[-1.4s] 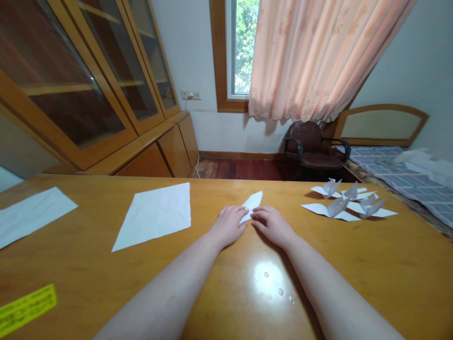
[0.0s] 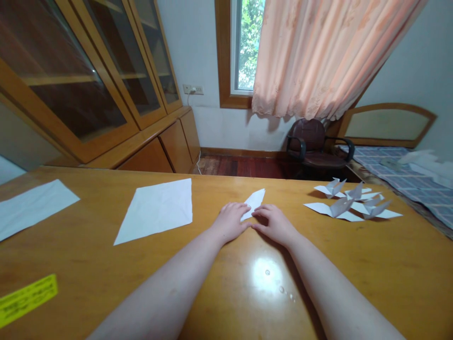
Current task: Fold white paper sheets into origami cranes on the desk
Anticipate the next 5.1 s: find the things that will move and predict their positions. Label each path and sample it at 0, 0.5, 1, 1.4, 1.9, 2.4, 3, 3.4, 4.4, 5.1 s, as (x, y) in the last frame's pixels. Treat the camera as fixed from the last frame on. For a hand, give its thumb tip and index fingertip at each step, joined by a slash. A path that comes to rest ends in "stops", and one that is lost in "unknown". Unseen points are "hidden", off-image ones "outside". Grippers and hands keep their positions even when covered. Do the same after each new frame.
left hand: (253, 224)/(253, 209) (250, 220)/(252, 213) (241, 216)/(251, 214) (251, 221)/(249, 218) (247, 218)/(249, 217) (248, 219)/(256, 213) (256, 232)/(256, 209) (258, 235)/(260, 212) (246, 217)/(246, 214) (245, 216)/(245, 203)
right hand: (252, 225)/(251, 216) (255, 222)/(253, 216) (260, 216)/(255, 214) (257, 216)/(257, 218) (256, 217)/(261, 218) (260, 215)/(262, 210) (252, 225)/(251, 205) (255, 219)/(261, 200) (256, 219)/(261, 201) (260, 215)/(259, 212)

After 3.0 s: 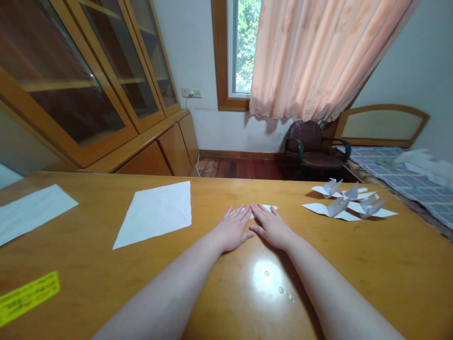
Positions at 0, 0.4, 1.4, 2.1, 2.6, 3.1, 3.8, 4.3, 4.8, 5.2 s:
partly folded white origami paper: (253, 211) (256, 207) (255, 208) (250, 214) (252, 217) (252, 220) (250, 221) stops
left hand: (255, 233)/(254, 210) (256, 236)/(258, 214) (244, 218)/(245, 216) (243, 218)/(243, 205) (249, 223)/(253, 220) (250, 225)/(252, 226) (250, 224)/(252, 225) (250, 222)/(249, 223) (245, 220)/(249, 211) (249, 225)/(250, 215)
right hand: (251, 227)/(250, 206) (253, 220)/(259, 202) (254, 220)/(259, 202) (259, 217)/(257, 214) (257, 218)/(256, 217) (256, 219)/(255, 221) (250, 227)/(252, 222) (253, 222)/(250, 223) stops

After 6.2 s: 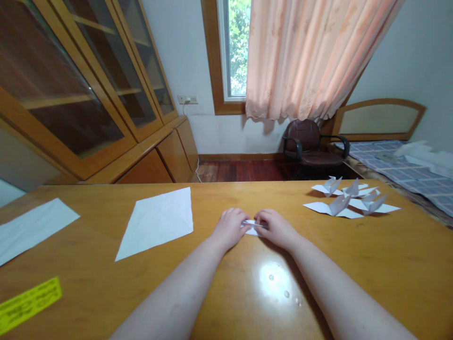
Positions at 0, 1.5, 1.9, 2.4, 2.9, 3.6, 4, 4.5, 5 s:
partly folded white origami paper: (251, 228) (257, 222) (257, 224) (258, 220) (259, 220) (256, 221) (254, 228) (254, 226) (253, 230)
right hand: (257, 226)/(258, 227) (257, 219)/(260, 220) (254, 224)/(255, 222) (256, 219)/(261, 213) (257, 217)/(263, 214) (256, 219)/(258, 224) (253, 232)/(249, 226) (254, 231)/(252, 233) (252, 232)/(251, 235)

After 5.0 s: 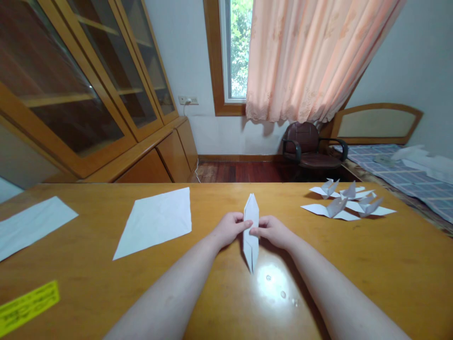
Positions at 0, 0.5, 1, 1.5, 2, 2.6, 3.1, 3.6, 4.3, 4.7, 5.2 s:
left hand: (253, 223)/(253, 227) (247, 226)/(246, 210) (250, 227)/(256, 226) (254, 238)/(256, 216) (258, 248)/(254, 214) (256, 241)/(253, 214) unknown
right hand: (250, 233)/(249, 235) (253, 228)/(255, 224) (251, 229)/(252, 214) stops

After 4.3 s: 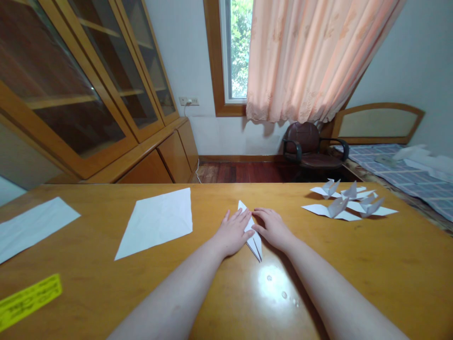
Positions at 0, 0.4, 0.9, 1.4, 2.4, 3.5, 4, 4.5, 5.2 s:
left hand: (254, 231)/(253, 213) (245, 227)/(251, 212) (245, 223)/(242, 207) (243, 221)/(237, 207) (244, 222)/(244, 222) (251, 228)/(253, 220) (251, 226)/(255, 221) (250, 226)/(254, 220) (252, 228)/(255, 227)
right hand: (254, 226)/(252, 213) (252, 231)/(252, 213) (250, 238)/(248, 216) (253, 228)/(248, 222) (256, 221)/(255, 220) (255, 223)/(253, 217) (254, 223)/(253, 217) (255, 223)/(253, 217) (255, 220)/(250, 219)

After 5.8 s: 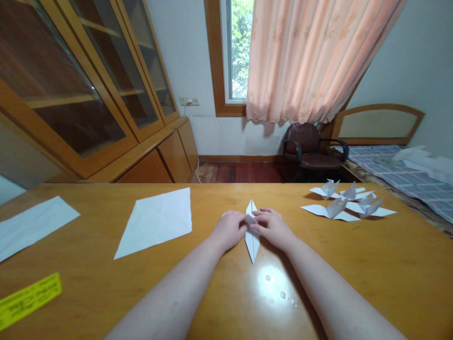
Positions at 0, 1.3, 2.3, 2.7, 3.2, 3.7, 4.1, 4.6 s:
left hand: (248, 224)/(248, 226) (253, 230)/(256, 223) (251, 230)/(255, 215) (248, 225)/(256, 220) (253, 236)/(253, 213) (246, 225)/(252, 219) (251, 235)/(255, 219) (248, 226)/(250, 227)
right hand: (252, 226)/(250, 222) (254, 220)/(252, 223) (254, 220)/(251, 222) (252, 228)/(247, 223) (253, 227)/(249, 213) (255, 224)/(252, 217) (260, 220)/(253, 220) (257, 231)/(248, 222)

